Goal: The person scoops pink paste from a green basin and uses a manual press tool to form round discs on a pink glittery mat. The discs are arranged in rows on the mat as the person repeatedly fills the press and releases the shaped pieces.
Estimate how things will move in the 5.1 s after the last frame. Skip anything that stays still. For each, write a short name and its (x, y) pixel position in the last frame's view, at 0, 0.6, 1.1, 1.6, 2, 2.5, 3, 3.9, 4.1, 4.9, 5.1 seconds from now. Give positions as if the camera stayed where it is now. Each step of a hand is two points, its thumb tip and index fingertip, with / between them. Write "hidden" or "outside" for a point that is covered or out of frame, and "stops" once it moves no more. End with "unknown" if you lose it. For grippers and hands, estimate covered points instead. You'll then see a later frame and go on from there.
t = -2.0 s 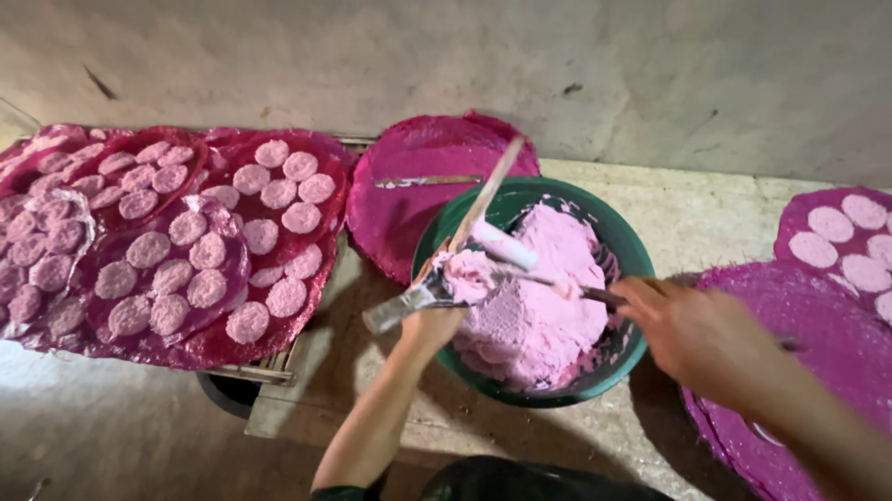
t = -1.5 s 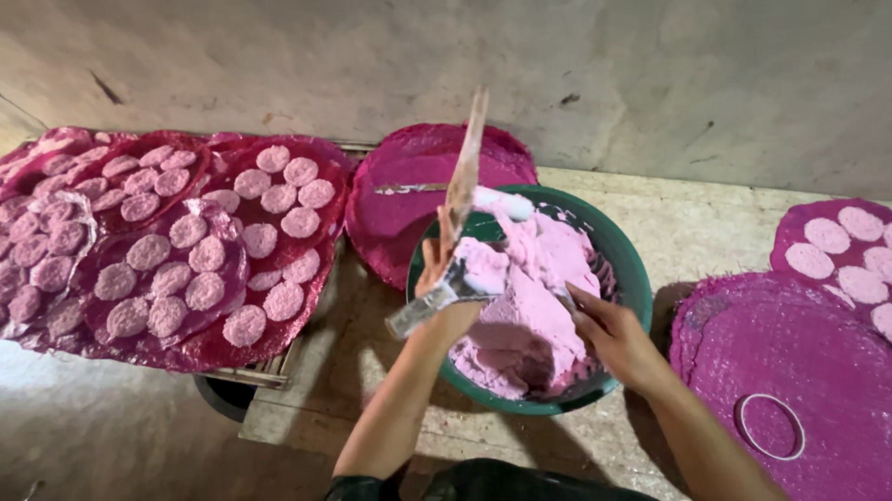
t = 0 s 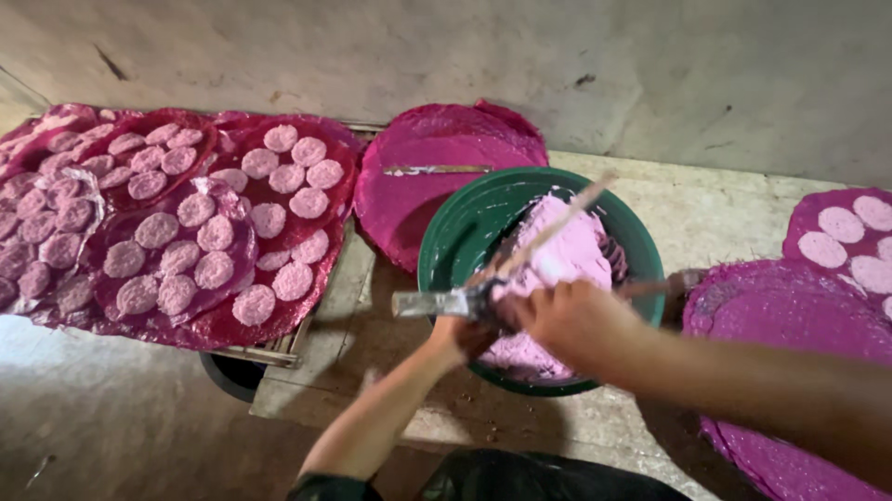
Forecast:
wooden hand press with brass barrel: (481, 296) (481, 308) (477, 302) (478, 290) (466, 287) (450, 269) (454, 253) (805, 420) (863, 434) outside outside
wooden-handled spatula knife: (627, 289) (623, 313) (625, 309) (641, 291) (676, 285) (503, 271) (512, 309) (525, 318) stops
white ring mold: (787, 416) (787, 416) (787, 416) (787, 416) (787, 416) (787, 416) (787, 416) hidden hidden (787, 415) (766, 415)
left hand: (514, 305)/(512, 266) (483, 281)/(502, 270) (494, 307)/(490, 266) (501, 305)/(499, 274) (483, 299)/(470, 249) (473, 271)/(436, 224) (464, 253)/(445, 215) (743, 442)/(760, 412) (820, 456)/(827, 439) (759, 401)/(744, 381) (822, 347)/(787, 321)
right hand: (565, 310)/(541, 286) (556, 330)/(537, 308) (540, 321)/(522, 300) (555, 312)/(543, 290) (577, 316)/(554, 298) (541, 308)/(512, 262) (538, 327)/(531, 303) outside outside outside outside

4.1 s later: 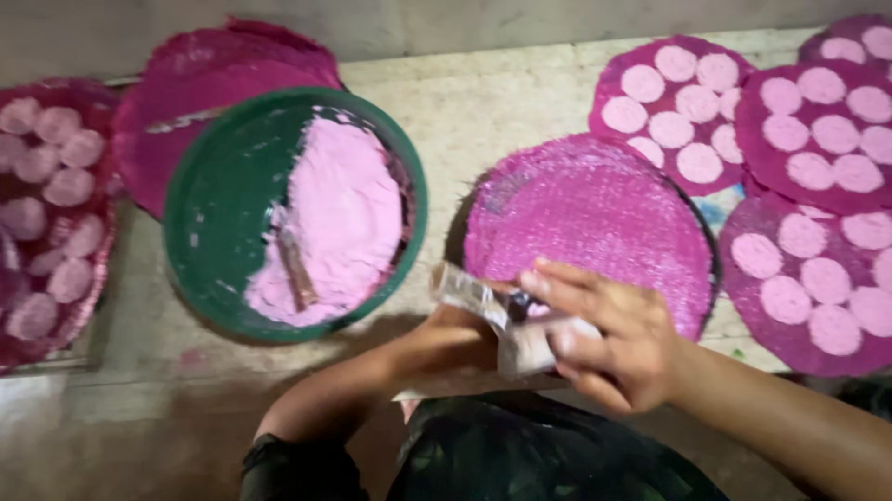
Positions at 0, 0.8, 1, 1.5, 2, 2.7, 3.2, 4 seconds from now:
wooden hand press with brass barrel: (519, 323) (692, 234) (636, 268) (584, 266) (564, 270) (562, 275) (570, 259) (703, 233)
left hand: (526, 343)/(538, 323) (535, 291)/(526, 274) (535, 234)/(530, 210) (461, 219)/(485, 206) (452, 230)/(472, 222) (451, 219)/(475, 217) (461, 205)/(482, 205) (552, 329)/(550, 256)
right hand: (547, 360)/(540, 326) (779, 296)/(681, 291) (728, 302)/(656, 328) (651, 265)/(649, 313) (611, 271)/(639, 324) (606, 276)/(626, 323) (611, 273)/(623, 304) (769, 285)/(688, 247)

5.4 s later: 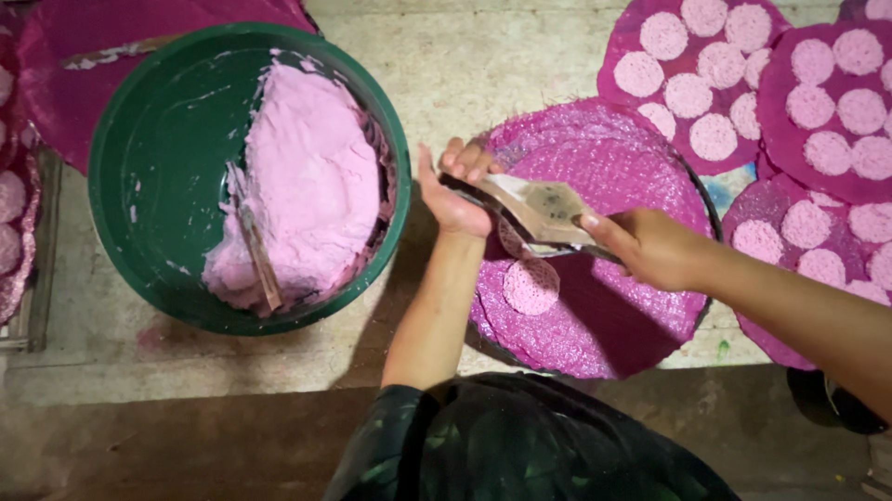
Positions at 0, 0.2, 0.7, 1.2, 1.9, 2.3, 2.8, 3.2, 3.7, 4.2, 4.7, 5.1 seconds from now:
wooden hand press with brass barrel: (541, 213) (552, 197) (556, 199) (550, 182) (781, 213) (840, 229) (654, 496) (353, 487) (27, 299) (50, 256) (53, 264) outside
wooden-handled spatula knife: (256, 250) (256, 250) (256, 250) (256, 250) (256, 250) (256, 250) (256, 250) (256, 250) (248, 218) (240, 182) (290, 270) (307, 275)
white ring mold: (521, 234) (521, 234) (521, 234) (521, 234) (536, 216) (602, 163) (540, 160) stops
left hand: (420, 145)/(447, 167) (434, 130)/(461, 153) (444, 123)/(469, 145) (443, 98)/(471, 123) (568, 246)/(544, 174) (699, 224)/(692, 101) outside/(656, 498) (330, 458)/(351, 437) (98, 349)/(159, 317) (96, 265)/(71, 258) (101, 255)/(22, 232) (34, 240)/outside
right hand: (585, 220)/(599, 256) (598, 207)/(612, 223) (595, 205)/(605, 240) (599, 197)/(600, 217) (808, 301)/(736, 263) (829, 321)/(776, 284) outside/(756, 453) outside (111, 194)/(11, 139) (249, 193)/(256, 181) (311, 290)/(265, 259) (291, 303)/(292, 284)

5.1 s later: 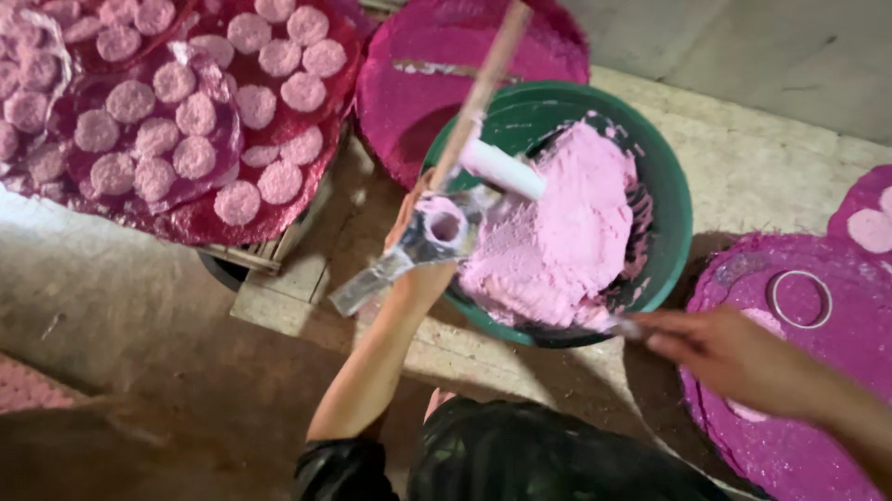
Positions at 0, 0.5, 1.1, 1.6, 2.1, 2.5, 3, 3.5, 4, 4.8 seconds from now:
wooden hand press with brass barrel: (443, 216) (495, 252) (484, 256) (455, 187) (467, 192) (485, 210) (508, 229) (489, 253) (484, 253) (456, 202)
wooden-handled spatula knife: (620, 327) (682, 277) (701, 290) (525, 292) (536, 287) (587, 230) (558, 235) (723, 257) (721, 253) (536, 265)
left hand: (466, 225)/(439, 190) (520, 279)/(518, 237) (495, 268)/(493, 223) (480, 202)/(460, 172) (485, 209)/(478, 170) (480, 217)/(484, 170) (521, 238)/(508, 180) (505, 245)/(510, 223) (488, 257)/(494, 238) (480, 216)/(474, 181)
right hand: (648, 349)/(627, 331) (596, 292)/(568, 260) (618, 303)/(599, 279) (565, 303)/(552, 269) (559, 312)/(551, 284) (612, 261)/(598, 250) (599, 260)/(584, 254) (617, 289)/(588, 261) (606, 291)/(585, 259) (559, 286)/(545, 265)

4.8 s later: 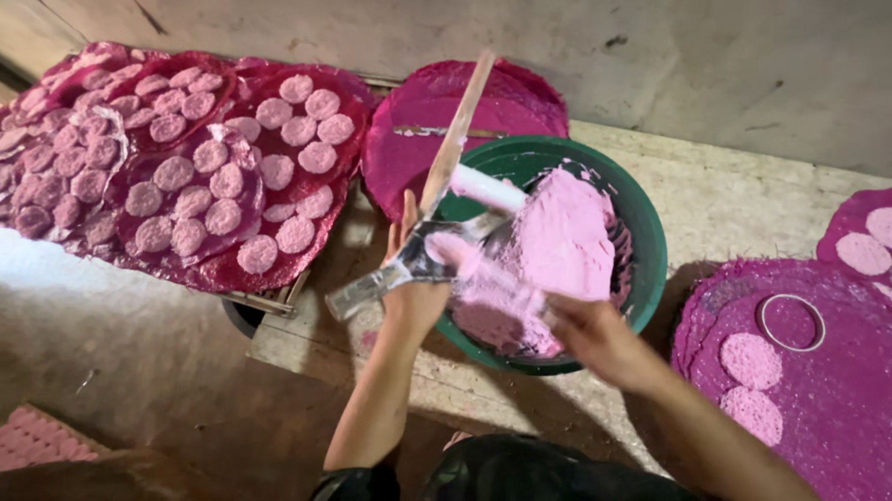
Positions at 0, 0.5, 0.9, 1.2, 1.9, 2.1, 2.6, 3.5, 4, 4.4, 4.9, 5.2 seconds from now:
wooden hand press with brass barrel: (435, 239) (429, 216) (430, 223) (634, 353) outside outside outside outside (888, 448) (864, 397) (837, 393) (841, 373)
wooden-handled spatula knife: (527, 298) (521, 262) (544, 273) (556, 262) stops
white ring mold: (792, 321) (792, 321) (792, 321) (792, 321) (792, 321) (792, 321) (792, 321) (767, 395) (765, 403) stops
round glittery pink mat: (792, 376) (792, 376) (792, 376) (792, 376) (792, 376) (792, 376) (797, 391) (826, 396) stops
left hand: (458, 251)/(449, 220) (456, 245)/(444, 217) (451, 269)/(449, 240) (564, 402)/(588, 359) outside/(870, 482) (835, 461)/(856, 431) (723, 316)/(708, 289) (753, 432)/(767, 349) (818, 307)/(879, 293) (744, 290)/(771, 291) (722, 299)/(738, 300) (728, 278)/(751, 281)
right hand: (537, 313)/(524, 294) (537, 313)/(529, 285) (554, 288)/(573, 236) (698, 311)/(710, 229) outside outside outside outside outside outside outside outside/(874, 429)

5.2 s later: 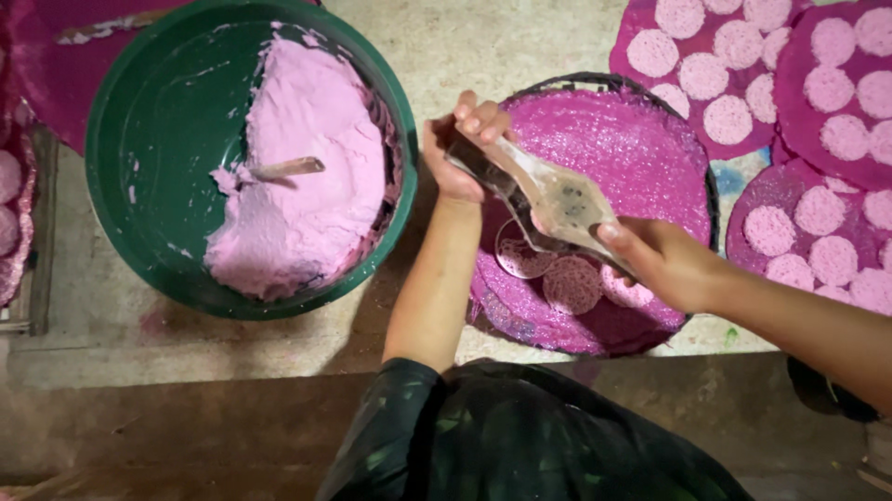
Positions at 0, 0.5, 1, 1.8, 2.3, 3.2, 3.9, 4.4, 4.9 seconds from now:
wooden hand press with brass barrel: (555, 206) (559, 213) (557, 204) (776, 288) (788, 291) (737, 260) (697, 245) (727, 259) (730, 254)
white ring mold: (524, 249) (524, 249) (524, 249) (529, 232) (516, 239) (516, 239) (516, 239) (521, 243) (520, 170)
left hand: (432, 128)/(458, 124) (445, 130)/(467, 129) (444, 107)/(480, 107) (554, 257)/(546, 208) (563, 220)/(561, 216) (338, 203)/(333, 198) (474, 290)/(467, 215) (523, 284)/(519, 198) (531, 220)/(503, 124)
right hand: (601, 225)/(602, 248) (603, 223)/(613, 272) (616, 229)/(606, 245) (804, 378)/(743, 311) (818, 383)/(751, 308) (777, 356)/(717, 283) (729, 331)/(665, 277) (746, 342)/(696, 309) (755, 344)/(688, 293)

